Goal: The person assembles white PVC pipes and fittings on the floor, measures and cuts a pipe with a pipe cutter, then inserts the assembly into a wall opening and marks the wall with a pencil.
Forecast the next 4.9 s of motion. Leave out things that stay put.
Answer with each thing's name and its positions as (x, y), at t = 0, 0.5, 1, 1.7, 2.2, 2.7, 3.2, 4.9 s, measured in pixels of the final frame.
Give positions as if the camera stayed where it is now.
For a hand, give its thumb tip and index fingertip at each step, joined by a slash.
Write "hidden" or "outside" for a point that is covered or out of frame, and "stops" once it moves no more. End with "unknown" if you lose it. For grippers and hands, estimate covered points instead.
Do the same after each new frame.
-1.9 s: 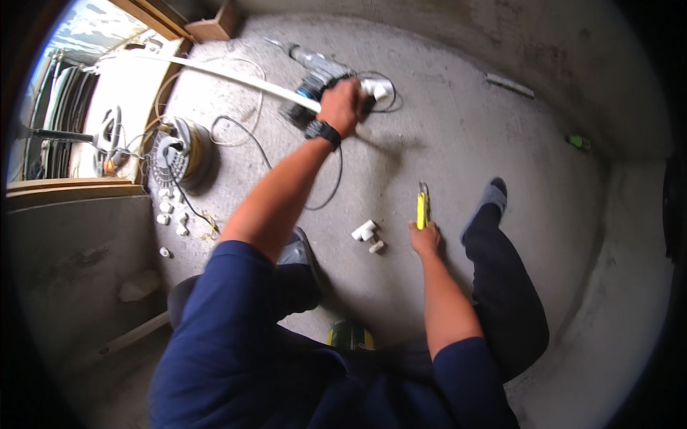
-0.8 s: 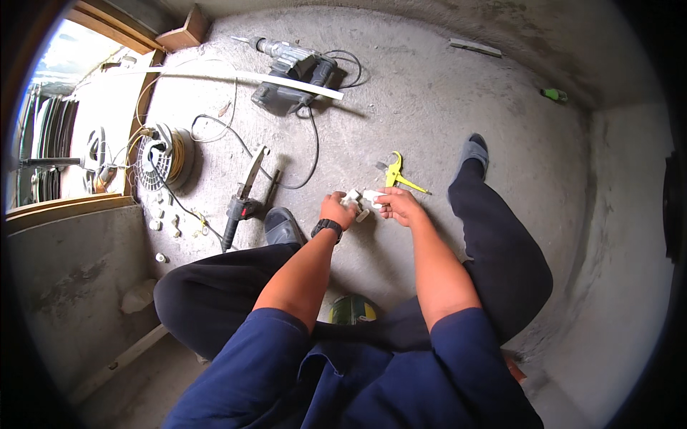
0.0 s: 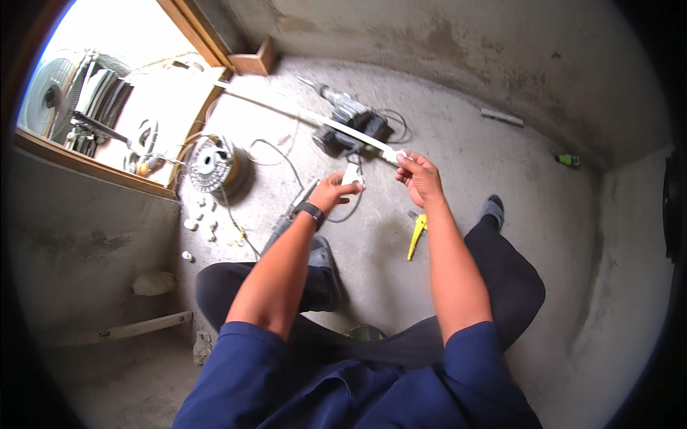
white valve with knob: (394, 157) (367, 166) (308, 183) (327, 184) (335, 154) (320, 154) (351, 209) (336, 206)
white tee fitting: (352, 175) (285, 186) (211, 201) (278, 156) (298, 172) (322, 175) (320, 203) (296, 176)
short white pipe piece: (360, 183) (295, 192) (221, 204) (269, 187) (297, 179) (328, 180) (319, 213) hidden
left hand: (357, 186)/(354, 181) (222, 212)/(206, 203) (201, 200)/(218, 193) (274, 154)/(277, 159) (291, 180)/(299, 171) (327, 187)/(322, 183) (325, 205)/(326, 197) (295, 175)/(296, 173)
right hand: (399, 157)/(399, 154) (353, 179)/(367, 165) (313, 180)/(318, 180) (334, 182)/(333, 185) (340, 152)/(338, 156) (328, 149)/(324, 153) (318, 196)/(326, 205) (344, 206)/(341, 200)

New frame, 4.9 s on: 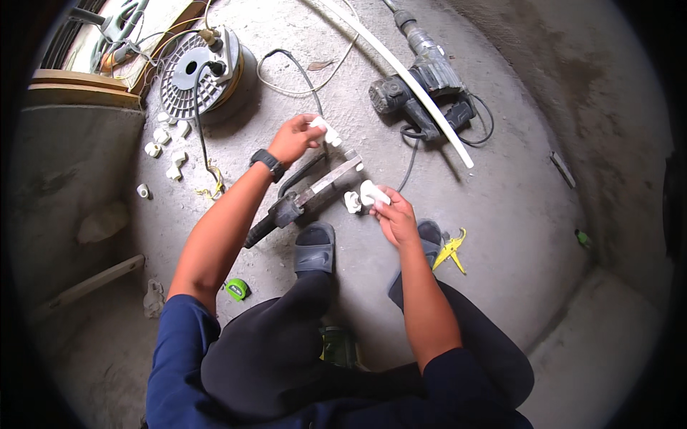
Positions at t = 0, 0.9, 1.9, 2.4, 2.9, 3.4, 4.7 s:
white valve with knob: (367, 196) (378, 198) (362, 182) stops
white tee fitting: (324, 130) (323, 135) (338, 133) stops
left hand: (324, 128)/(324, 120) (321, 133)/(321, 121) (342, 130)/(338, 124) (343, 134)/(339, 123) (342, 135)/(339, 126) stops
right hand: (379, 203)/(376, 189) (391, 192)/(384, 192) (373, 185)/(366, 180) (372, 183)/(367, 176) (372, 182)/(366, 175) (373, 181)/(365, 176) (378, 170)/(366, 176)

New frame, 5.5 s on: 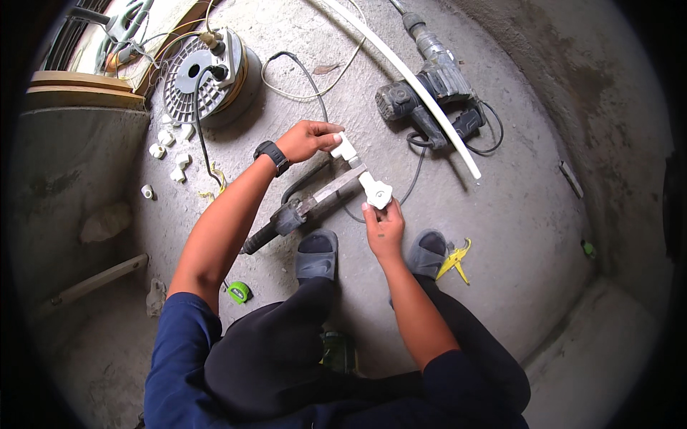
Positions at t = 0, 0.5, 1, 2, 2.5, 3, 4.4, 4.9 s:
left hand: (340, 138)/(343, 132) (347, 143)/(346, 140) (347, 144)/(338, 144) (340, 147)/(346, 140) stops

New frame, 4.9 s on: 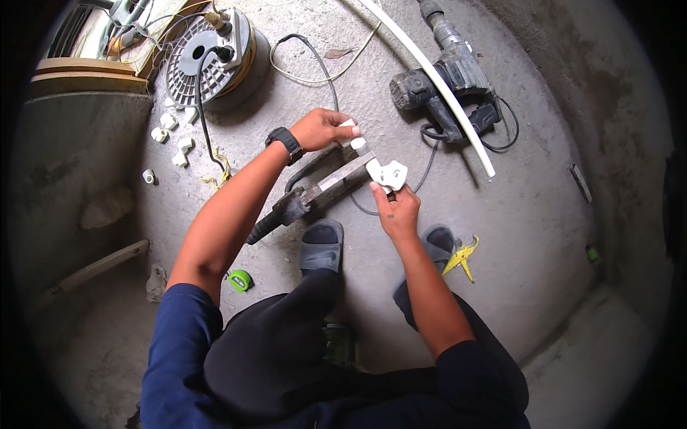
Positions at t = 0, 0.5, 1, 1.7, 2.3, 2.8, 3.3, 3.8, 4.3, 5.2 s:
white valve with knob: (386, 175) (388, 174) (388, 171) (388, 171) (389, 177) (388, 176) (409, 174) (404, 159) (448, 172) outside
white tee fitting: (353, 135) (353, 133) (353, 133) (354, 133) (355, 137) (353, 138) (343, 118) (358, 128) (392, 138) hidden
left hand: (357, 132)/(355, 131) (350, 144)/(359, 129) (349, 143)/(361, 128) (350, 132)/(360, 124) (358, 125)/(349, 132) (359, 125)/(342, 134) (342, 101)/(337, 113) (355, 105)/(355, 119) (402, 108)/(382, 126) unknown
right hand: (375, 186)/(382, 177) (373, 181)/(388, 172) (384, 176)/(379, 174) (383, 176)/(380, 175) (375, 185)/(392, 172) (375, 186)/(391, 172) (391, 182)/(406, 170) (385, 168)/(401, 149) (420, 193)/(441, 169) outside

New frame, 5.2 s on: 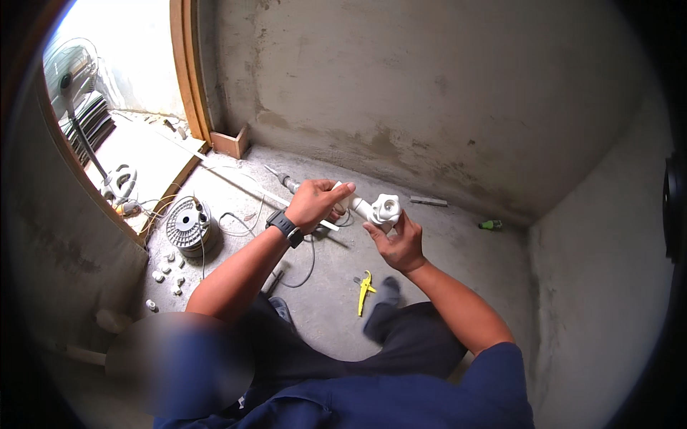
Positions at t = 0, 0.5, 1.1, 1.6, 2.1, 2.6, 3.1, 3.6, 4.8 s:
white valve with knob: (379, 211) (383, 234) (379, 242) (377, 245) (375, 245) (375, 245) (374, 246) (371, 245) (366, 243)
white tee fitting: (346, 196) (359, 208) (374, 254) (378, 268) (379, 273) (377, 270) (375, 271) (373, 275) (367, 265)
left hand: (352, 185)/(347, 196) (355, 187)/(357, 204) (379, 262)/(380, 237) (378, 271)/(380, 252) (374, 271)/(383, 254) (370, 267)/(380, 252) (368, 267)/(380, 252) (369, 266)/(368, 245) (360, 265)/(368, 247)
right hand: (367, 228)/(380, 210) (378, 235)/(374, 232) (393, 236)/(370, 237) (395, 234)/(369, 238) (393, 235)/(370, 244) (394, 235)/(370, 246) (393, 235)/(368, 245) (389, 232)/(365, 239) (378, 231)/(362, 240)

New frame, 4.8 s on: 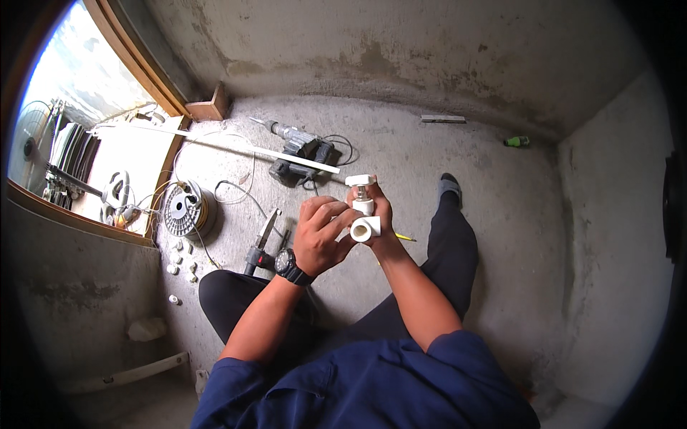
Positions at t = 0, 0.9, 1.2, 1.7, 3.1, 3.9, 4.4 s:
white valve with knob: (362, 195) (346, 200) (334, 210) (339, 205) (330, 211) (328, 215) (332, 188)
white tee fitting: (365, 228) (308, 171) (311, 176) (317, 170) (313, 165) (313, 169) (311, 151)
left hand: (353, 232)/(357, 210) (300, 184)/(317, 173) (288, 171)/(319, 158) (296, 170)/(327, 167) (290, 156)/(312, 142) (292, 161)/(315, 150) (196, 171)/(210, 140)
right hand: (376, 177)/(356, 193) (355, 196)/(339, 196) (316, 227)/(322, 218) (322, 216)/(329, 208) (320, 215)/(339, 201) (315, 221)/(335, 207) (340, 190)/(323, 186)

